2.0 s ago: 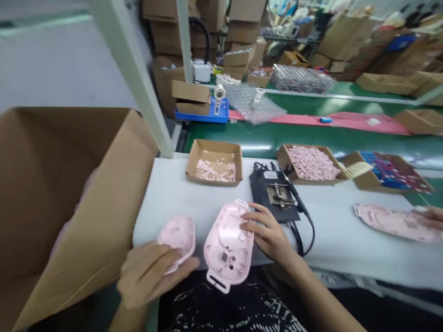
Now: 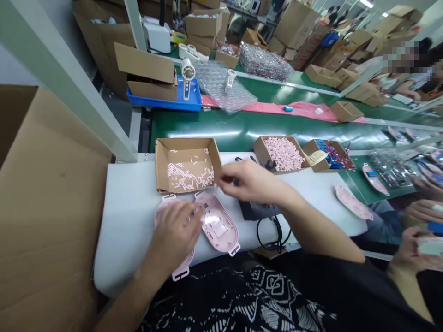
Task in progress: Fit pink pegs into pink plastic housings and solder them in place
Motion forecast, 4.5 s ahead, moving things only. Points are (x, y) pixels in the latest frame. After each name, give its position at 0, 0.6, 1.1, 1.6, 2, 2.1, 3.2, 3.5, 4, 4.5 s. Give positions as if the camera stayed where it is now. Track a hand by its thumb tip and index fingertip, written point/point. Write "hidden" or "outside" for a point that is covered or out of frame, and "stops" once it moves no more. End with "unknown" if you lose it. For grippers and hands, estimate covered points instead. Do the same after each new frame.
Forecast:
left hand: (199, 220)/(204, 209) (217, 242)/(218, 237) (216, 241)/(216, 236) (203, 218)/(204, 206) (204, 216)/(204, 206) (204, 216)/(205, 206) (199, 217)/(204, 207) (199, 219)/(205, 209) (157, 217)/(161, 208) (157, 220)/(162, 210)
right hand: (220, 182)/(215, 185) (206, 208)/(207, 213) (205, 205)/(208, 209) (209, 210)/(210, 210) stops

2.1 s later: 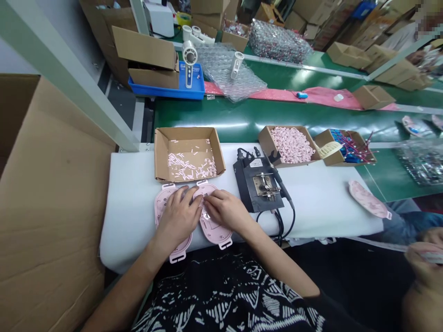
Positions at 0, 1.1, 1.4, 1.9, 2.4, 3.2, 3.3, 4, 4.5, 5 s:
black soldering iron: (280, 183) (280, 183) (280, 183) (280, 183) (280, 183) (280, 183) (280, 183) (280, 183) (297, 182) (205, 219)
left hand: (201, 206)/(202, 196) (196, 207)/(202, 198) (196, 209)/(202, 199) (155, 205)/(159, 197) (155, 208)/(160, 199) (165, 207)/(169, 204) (166, 205)/(169, 202) unknown

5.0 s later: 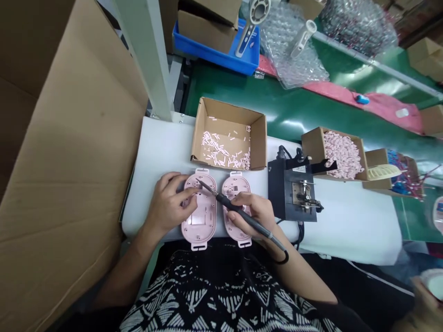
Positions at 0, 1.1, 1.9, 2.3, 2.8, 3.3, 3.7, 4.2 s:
black soldering iron: (239, 212) (242, 213) (243, 213) (243, 213) (282, 206) stops
left hand: (193, 194)/(200, 189) (193, 196)/(198, 193) (193, 195)/(198, 193) (193, 194)/(198, 193) (230, 213)/(235, 202) (233, 209)/(234, 191) stops
right hand: (230, 213)/(233, 206) (232, 207)/(233, 213) (232, 207)/(234, 212) (233, 206)/(234, 213) (276, 200)/(280, 208) (273, 199)/(275, 204) (271, 199)/(272, 203) (270, 198)/(271, 202)

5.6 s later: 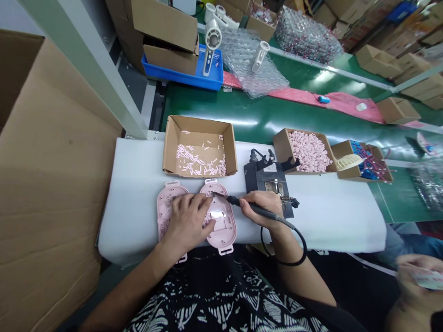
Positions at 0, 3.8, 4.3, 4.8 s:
left hand: (212, 218)/(211, 200) outside unknown

